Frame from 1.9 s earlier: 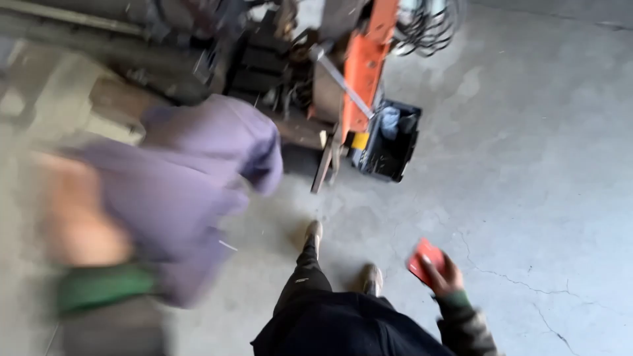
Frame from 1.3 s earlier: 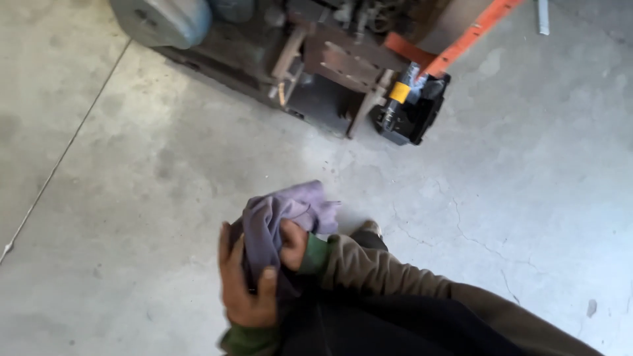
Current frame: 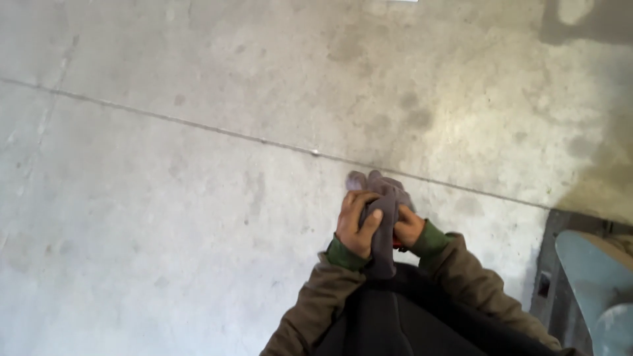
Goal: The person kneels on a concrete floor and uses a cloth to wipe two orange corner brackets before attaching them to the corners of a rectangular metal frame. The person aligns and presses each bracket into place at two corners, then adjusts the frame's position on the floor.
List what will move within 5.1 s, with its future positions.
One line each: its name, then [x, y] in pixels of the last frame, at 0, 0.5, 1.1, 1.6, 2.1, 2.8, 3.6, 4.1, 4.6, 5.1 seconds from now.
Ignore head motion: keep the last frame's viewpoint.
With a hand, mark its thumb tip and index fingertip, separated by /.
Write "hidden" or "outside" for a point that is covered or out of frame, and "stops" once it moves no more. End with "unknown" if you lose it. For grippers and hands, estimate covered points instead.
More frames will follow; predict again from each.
purple cloth: [382, 213] [375, 220] [380, 214] [455, 270] [445, 252] [418, 170] [430, 146] [541, 108] [509, 130] [491, 115]
orange magnetic corner bracket: [399, 243] [397, 230] [450, 254] [480, 292] [491, 286] [459, 172] [527, 151] [516, 159] [526, 143] [587, 144]
left hand: [381, 214]/[381, 199] [380, 171]/[378, 181] [384, 227]/[381, 200] [457, 275]/[450, 249] [438, 237]/[442, 238] [415, 166]/[413, 174] [421, 141]/[406, 149] [538, 124]/[544, 112] [516, 127]/[502, 134] [559, 119]/[548, 128]
right hand: [391, 232]/[382, 223] [386, 222]/[387, 225] [457, 242]/[432, 235] [481, 280]/[462, 274] [490, 281]/[497, 272] [455, 156]/[461, 160] [532, 142]/[513, 145] [526, 141]/[515, 137] [530, 133]/[512, 133] [608, 144]/[577, 143]

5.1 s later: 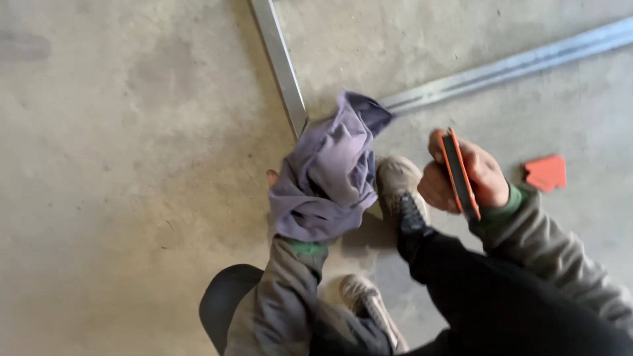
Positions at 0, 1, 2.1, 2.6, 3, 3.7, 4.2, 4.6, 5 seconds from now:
purple cloth: [328, 168] [354, 159] [355, 165] [356, 166] [357, 167] [348, 159] [355, 159] [348, 164] [355, 161]
orange magnetic corner bracket: [458, 175] [407, 230] [417, 238] [417, 241] [420, 241] [384, 237] [398, 224] [403, 212] [401, 216]
left hand: [373, 86]/[373, 85] [374, 201]/[363, 205] [386, 192]/[382, 205] [380, 192]/[377, 183] [392, 203]/[389, 191] [358, 182]/[359, 183] [388, 209]/[379, 210] [349, 184]/[362, 181] [384, 192]/[389, 196]
right hand: [479, 164]/[442, 166] [395, 220]/[376, 217] [411, 226]/[393, 225] [411, 226]/[391, 225] [411, 229]/[393, 231] [388, 246]/[391, 220] [394, 235]/[410, 213] [399, 223]/[411, 203] [393, 226]/[403, 204]

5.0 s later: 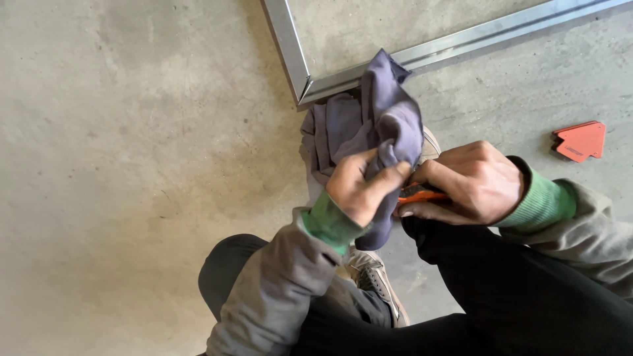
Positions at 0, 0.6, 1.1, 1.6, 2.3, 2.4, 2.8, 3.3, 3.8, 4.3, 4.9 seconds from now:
purple cloth: [368, 133] [359, 130] [374, 114] [376, 128] [379, 113] [381, 115] [385, 110] [366, 133] [375, 133] [371, 109] [359, 156]
orange magnetic corner bracket: [419, 196] [447, 169] [468, 113] [509, 69] [470, 84] [470, 87] [465, 95] [553, 82] [475, 107] [415, 129] [453, 105]
left hand: [401, 169]/[406, 172] [343, 158]/[354, 146] [442, 148]/[439, 135] [394, 153]/[395, 130] [430, 144]/[431, 124] [420, 141]/[423, 125] [415, 128]/[406, 104] [375, 181]/[369, 177] [368, 146]/[347, 134] [390, 135]/[386, 124] [378, 183]/[376, 185]
right hand: [411, 207]/[422, 182] [454, 154]/[435, 146] [464, 106]/[471, 90] [512, 77]/[534, 56] [468, 96]/[502, 46] [469, 95]/[501, 46] [459, 104]/[488, 53] [549, 90]/[588, 50] [485, 115]/[488, 84] [412, 131]/[425, 112] [453, 91]/[462, 83]

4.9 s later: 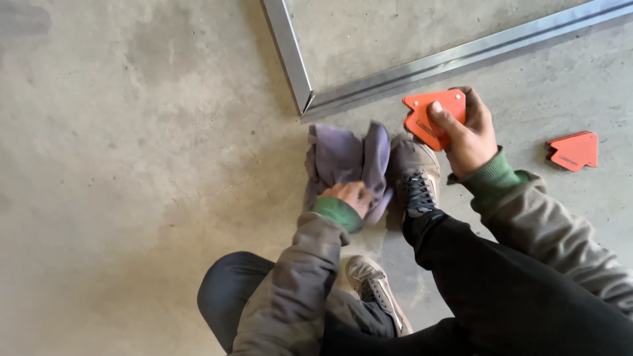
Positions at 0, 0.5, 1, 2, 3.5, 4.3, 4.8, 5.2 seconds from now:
purple cloth: [348, 166] [359, 144] [354, 135] [343, 197] [335, 226] stops
orange magnetic corner bracket: [434, 118] [424, 144] [433, 162] [420, 166] [317, 88] [327, 84] stops
short metal frame tube: [287, 47] [287, 47] [287, 47] [287, 47] [232, 61] [234, 52] [244, 47] [246, 49]
long metal frame tube: [485, 50] [485, 50] [485, 50] [485, 50] [485, 50] [455, 77] [460, 73] [466, 72]
left hand: [367, 192]/[365, 195] [360, 149]/[364, 146] [356, 148]/[361, 148] [371, 248]/[364, 233] [322, 135]/[292, 106] [306, 138]/[311, 83] [311, 136]/[321, 88] [311, 139]/[316, 100]
right hand: [433, 105]/[443, 98] [428, 128]/[422, 120] [438, 142]/[410, 144] [438, 176]/[415, 149] [325, 98]/[309, 67] [338, 122]/[323, 96] [343, 120]/[326, 101] [343, 118]/[330, 101]

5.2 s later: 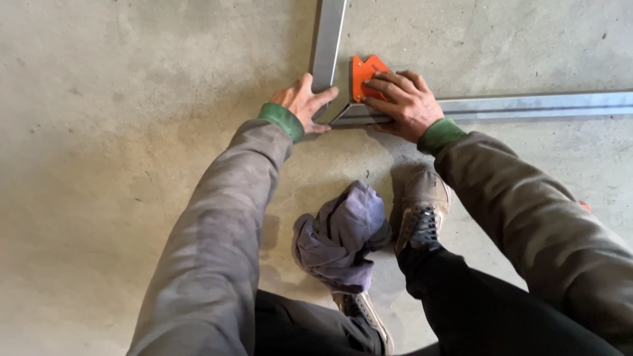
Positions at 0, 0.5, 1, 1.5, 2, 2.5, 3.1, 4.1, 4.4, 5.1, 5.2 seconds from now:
short metal frame tube: [328, 42] [337, 39] [340, 47] [345, 48] [345, 44] [349, 42] [347, 36] [342, 25] [345, 14] [346, 21] [346, 21]
long metal frame tube: [509, 107] [504, 109] [507, 114] [497, 114] [501, 115] [497, 117] [506, 116] [521, 99] [530, 91] [532, 88] [525, 93]
left hand: [325, 133]/[341, 91] [338, 138]/[352, 85] [345, 139]/[345, 80] [347, 138]/[331, 109] [347, 134]/[331, 107] [342, 124]/[332, 108] [340, 116]/[331, 93] [349, 113]/[331, 70] [343, 120]/[383, 51] [392, 130]/[384, 107] [394, 125]/[391, 104]
right hand: [372, 123]/[366, 103] [373, 128]/[365, 106] [367, 130]/[378, 78] [368, 136]/[379, 73] [361, 138]/[377, 67] [364, 135]/[365, 78] [370, 129]/[357, 92] [392, 103]/[417, 67] [390, 113]/[409, 85] [395, 113]/[409, 84] [394, 117]/[408, 86]

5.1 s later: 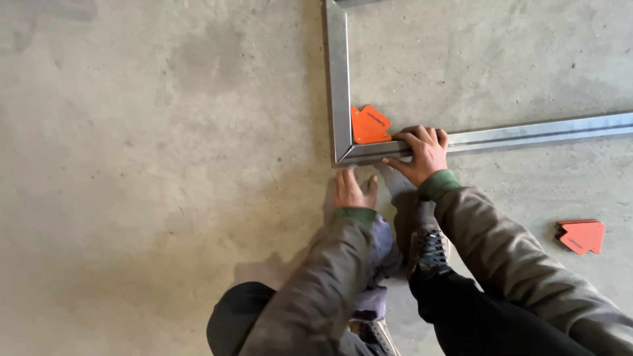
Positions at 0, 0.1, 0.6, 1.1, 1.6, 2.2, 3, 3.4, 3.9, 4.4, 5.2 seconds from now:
short metal frame tube: [338, 81] [338, 81] [338, 81] [338, 81] [338, 81] [338, 81] [329, 83] [331, 83] [326, 82] [334, 87] [308, 70]
long metal frame tube: [504, 136] [500, 141] [507, 138] [513, 137] [516, 135] [516, 135] [507, 139] [516, 137] [512, 132] [515, 138] [548, 124]
left hand: [380, 177]/[371, 158] [382, 173]/[376, 154] [394, 147]/[404, 142] [397, 146]/[407, 140] [393, 148]/[405, 137] [395, 140]/[412, 129] [343, 170]/[325, 152] [340, 166]/[329, 151] [332, 166]/[324, 167] [333, 163]/[327, 167] [301, 178]/[293, 177]
right hand: [381, 163]/[391, 137] [381, 166]/[391, 139] [388, 167]/[394, 135] [383, 167]/[391, 137] [380, 167]/[389, 136] [381, 165]/[388, 135] [373, 164]/[375, 139] [376, 164]/[377, 140] [377, 168]/[381, 140] [379, 169]/[383, 143] [559, 243]/[602, 235]

